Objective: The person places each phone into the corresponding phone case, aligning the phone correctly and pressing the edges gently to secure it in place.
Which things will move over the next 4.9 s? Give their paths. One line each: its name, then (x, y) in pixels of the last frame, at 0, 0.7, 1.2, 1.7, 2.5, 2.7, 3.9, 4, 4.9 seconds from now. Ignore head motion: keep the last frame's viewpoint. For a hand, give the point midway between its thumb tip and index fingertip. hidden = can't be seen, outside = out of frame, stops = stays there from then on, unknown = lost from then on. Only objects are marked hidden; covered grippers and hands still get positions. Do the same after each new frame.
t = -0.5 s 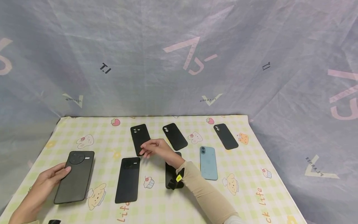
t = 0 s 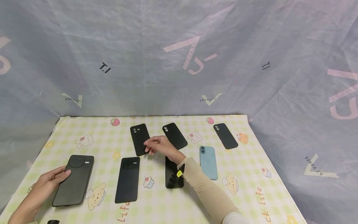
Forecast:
right hand: (144, 145) (142, 143) (143, 140) (144, 144) (143, 143) (143, 143) (146, 140) (147, 140) (154, 141)

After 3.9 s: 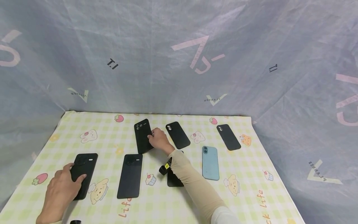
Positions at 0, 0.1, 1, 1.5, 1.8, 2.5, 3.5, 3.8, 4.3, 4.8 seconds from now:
black case with four round camera holes: (144, 136) (145, 136) (150, 137) (150, 142) (151, 144) stops
left hand: (75, 172) (75, 172) (81, 171) (119, 171) (127, 172) (131, 178) (131, 173) (132, 170) (128, 164) (126, 165)
right hand: (150, 138) (150, 138) (158, 139) (157, 145) (157, 147) (158, 147) (156, 147) stops

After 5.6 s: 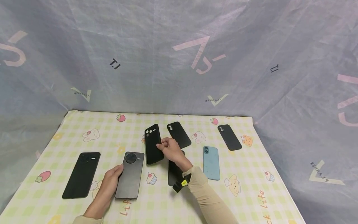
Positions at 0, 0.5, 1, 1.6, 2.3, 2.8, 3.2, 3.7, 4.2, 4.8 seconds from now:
dark gray phone with round camera: (130, 175) (129, 171) (130, 166) (131, 164) (130, 164) (129, 164) (128, 164) hidden hidden hidden
black case with four round camera holes: (154, 144) (155, 144) (150, 144) (144, 150) (139, 156) (139, 157) (138, 159) (137, 160) (136, 160) (133, 157)
left hand: (123, 164) (121, 158) (121, 154) (124, 151) (125, 150) (126, 150) (126, 150) (129, 150) (132, 153) (129, 151)
right hand: (158, 145) (159, 145) (155, 145) (148, 152) (143, 157) (146, 159) (144, 160) (143, 161) (142, 162) (141, 163)

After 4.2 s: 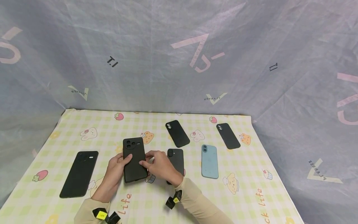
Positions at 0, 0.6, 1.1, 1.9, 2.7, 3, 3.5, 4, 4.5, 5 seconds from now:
black case with four round camera holes: (135, 159) (132, 156) (131, 155) (128, 152) (128, 152) (128, 153) (128, 153) (131, 155) (132, 161) (132, 166)
left hand: (130, 152) (127, 150) (126, 149) (123, 148) (123, 148) (123, 148) (123, 149) (124, 151) (114, 150) (115, 151)
right hand: (140, 161) (139, 163) (138, 165) (138, 164) (138, 164) (139, 165) (140, 164) (144, 164) (147, 169) (151, 171)

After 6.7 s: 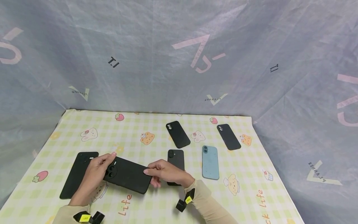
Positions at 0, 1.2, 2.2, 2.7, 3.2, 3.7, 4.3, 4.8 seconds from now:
black case with four round camera holes: (128, 175) (127, 171) (126, 161) stops
left hand: (114, 159) (113, 156) (105, 153) stops
right hand: (147, 177) (146, 173) (141, 174) (144, 170) stops

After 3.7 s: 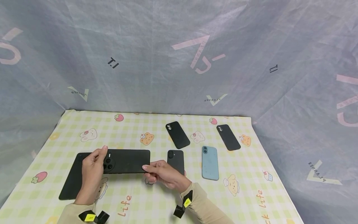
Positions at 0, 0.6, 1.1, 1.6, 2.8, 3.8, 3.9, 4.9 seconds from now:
left hand: (105, 154) (105, 154) (105, 154) (105, 155) (105, 155) (105, 155) (105, 155) (111, 150)

